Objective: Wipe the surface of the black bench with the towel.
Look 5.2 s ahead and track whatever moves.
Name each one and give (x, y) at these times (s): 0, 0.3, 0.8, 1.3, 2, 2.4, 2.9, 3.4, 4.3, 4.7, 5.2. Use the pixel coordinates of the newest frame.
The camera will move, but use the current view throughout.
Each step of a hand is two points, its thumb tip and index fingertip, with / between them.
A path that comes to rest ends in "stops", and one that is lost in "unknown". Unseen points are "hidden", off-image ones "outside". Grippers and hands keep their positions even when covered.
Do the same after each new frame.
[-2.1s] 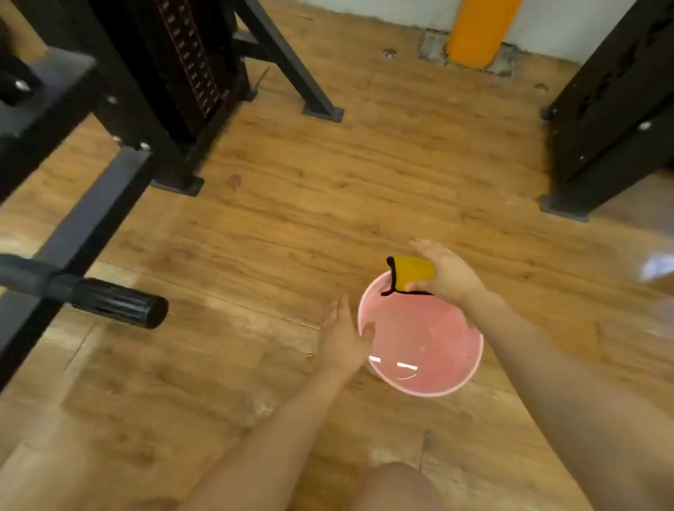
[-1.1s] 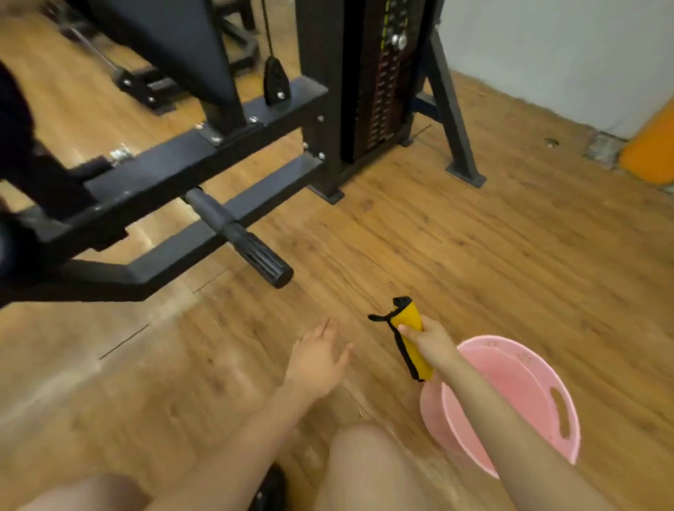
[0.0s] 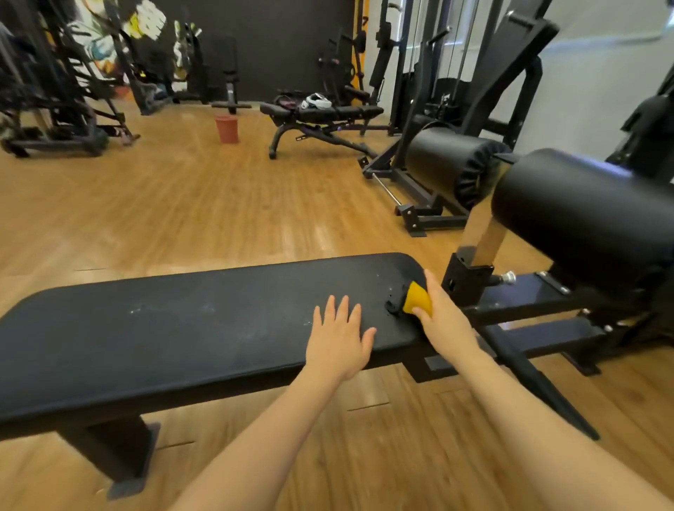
yellow towel with black trim: (415, 300) (414, 300) (420, 306) (428, 306) (434, 310) (408, 270) (422, 299) (399, 260) (381, 259) (420, 321) (377, 253)
right hand: (414, 305)/(428, 265) (414, 307)/(413, 274) (402, 316)/(396, 292) (416, 311)/(407, 289) (423, 315)/(418, 290) (404, 271)/(398, 256) (420, 302)/(412, 282) (392, 261)/(391, 254) (378, 256)/(373, 256) (402, 326)/(393, 307) (372, 249)/(370, 249)

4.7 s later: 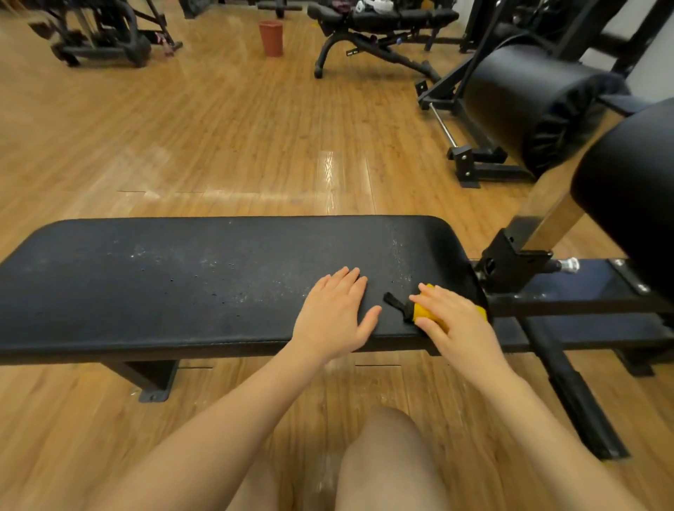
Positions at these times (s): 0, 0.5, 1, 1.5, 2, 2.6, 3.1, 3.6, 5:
yellow towel with black trim: (438, 312) (406, 215) (422, 263) (412, 256) (412, 241) (418, 304) (374, 235) (380, 243) (363, 262)
left hand: (379, 304)/(367, 269) (380, 307)/(361, 282) (378, 302)/(368, 270) (375, 301)/(359, 266) (371, 300)/(353, 263) (334, 308)/(323, 275) (317, 322)/(304, 299) (317, 319)/(307, 290) (318, 316)/(307, 284)
right hand: (415, 315)/(409, 289) (399, 211)/(398, 209) (388, 275)/(384, 256) (374, 263)/(371, 251) (379, 244)/(372, 233) (383, 322)/(369, 299) (367, 237)/(357, 226) (355, 248)/(345, 239) (335, 269)/(327, 254)

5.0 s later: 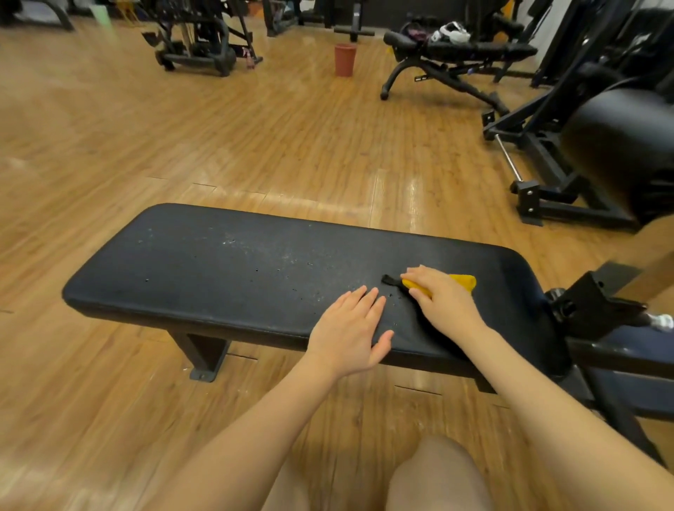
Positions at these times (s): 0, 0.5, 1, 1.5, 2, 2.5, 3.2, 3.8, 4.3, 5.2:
yellow towel with black trim: (438, 283) (442, 317) (402, 335) (408, 277) (410, 238) (369, 324) (377, 236) (340, 304) (345, 225) (315, 292)
left hand: (394, 328)/(381, 295) (304, 332)/(296, 308) (247, 312)/(243, 292) (245, 299)/(243, 291) (243, 313)/(240, 290) (245, 304)/(242, 291) (243, 298)/(243, 287) (244, 306)/(244, 288) stops
right hand: (410, 285)/(401, 270) (412, 319)/(403, 300) (368, 338)/(359, 321) (388, 271)/(384, 257) (391, 228)/(390, 221) (340, 343)/(323, 328) (362, 227)/(361, 228) (317, 315)/(296, 295) (335, 220)/(333, 208) (317, 301)/(293, 296)

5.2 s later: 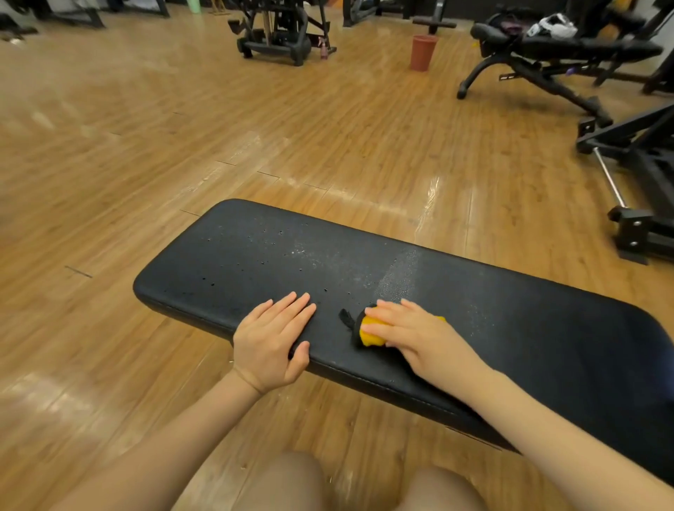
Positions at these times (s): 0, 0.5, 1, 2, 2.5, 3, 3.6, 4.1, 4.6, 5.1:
yellow towel with black trim: (390, 329) (398, 245) (375, 335) (350, 336) (386, 251) (320, 327) (353, 246) (298, 319) (345, 226) (281, 307)
left hand: (306, 330)/(309, 305) (311, 324)/(310, 303) (311, 335)/(310, 307) (311, 361)/(261, 300) (274, 349)/(219, 304) (269, 352)/(221, 298) (271, 339)/(227, 306) (270, 346)/(204, 310) (267, 349)/(194, 313) (266, 353)/(195, 311)
right hand: (391, 340)/(364, 329) (404, 253)/(384, 238) (371, 366)/(338, 350) (340, 360)/(311, 349) (370, 251)/(357, 231) (306, 351)/(284, 339) (338, 250)/(321, 233) (290, 334)/(264, 332) (338, 227)/(329, 218) (277, 328)/(250, 326)

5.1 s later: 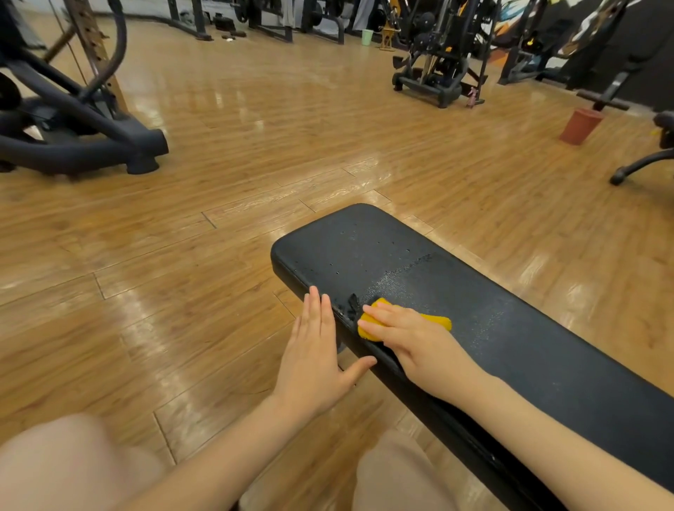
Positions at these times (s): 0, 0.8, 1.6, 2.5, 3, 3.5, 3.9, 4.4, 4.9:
yellow towel with black trim: (398, 321) (443, 253) (374, 277) (350, 287) (396, 226) (346, 275) (324, 240) (316, 255) (383, 213)
left hand: (376, 358)/(323, 290) (368, 342)/(314, 282) (363, 332)/(306, 276) (363, 332)/(291, 272) (362, 332)/(294, 268) (365, 332)/(295, 272) stops
right hand: (387, 339)/(361, 325) (433, 250)/(421, 234) (382, 275)/(353, 262) (343, 307)/(319, 291) (398, 229)/(385, 220) (335, 286)/(312, 268) (311, 238)/(291, 226) (297, 259)/(274, 248) (386, 216)/(374, 204)

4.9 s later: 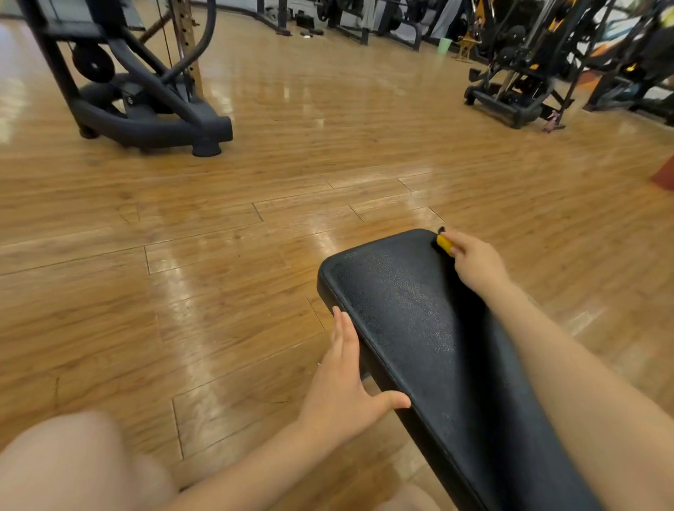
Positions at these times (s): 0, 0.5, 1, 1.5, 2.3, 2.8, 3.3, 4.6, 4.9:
yellow towel with black trim: (451, 247) (391, 257) (356, 273) (446, 387) outside outside (495, 406) outside outside
left hand: (413, 397)/(341, 305) (406, 391)/(339, 302) (376, 341)/(313, 266) (405, 371)/(388, 288) outside/(497, 452) outside/(501, 458) (478, 466)/(419, 331) (482, 466)/(448, 356) outside/(463, 390)
right hand: (455, 251)/(441, 235) (376, 256)/(359, 233) (340, 268)/(322, 249) (418, 388)/(409, 337) outside outside (472, 398)/(443, 357) outside/(599, 461) outside

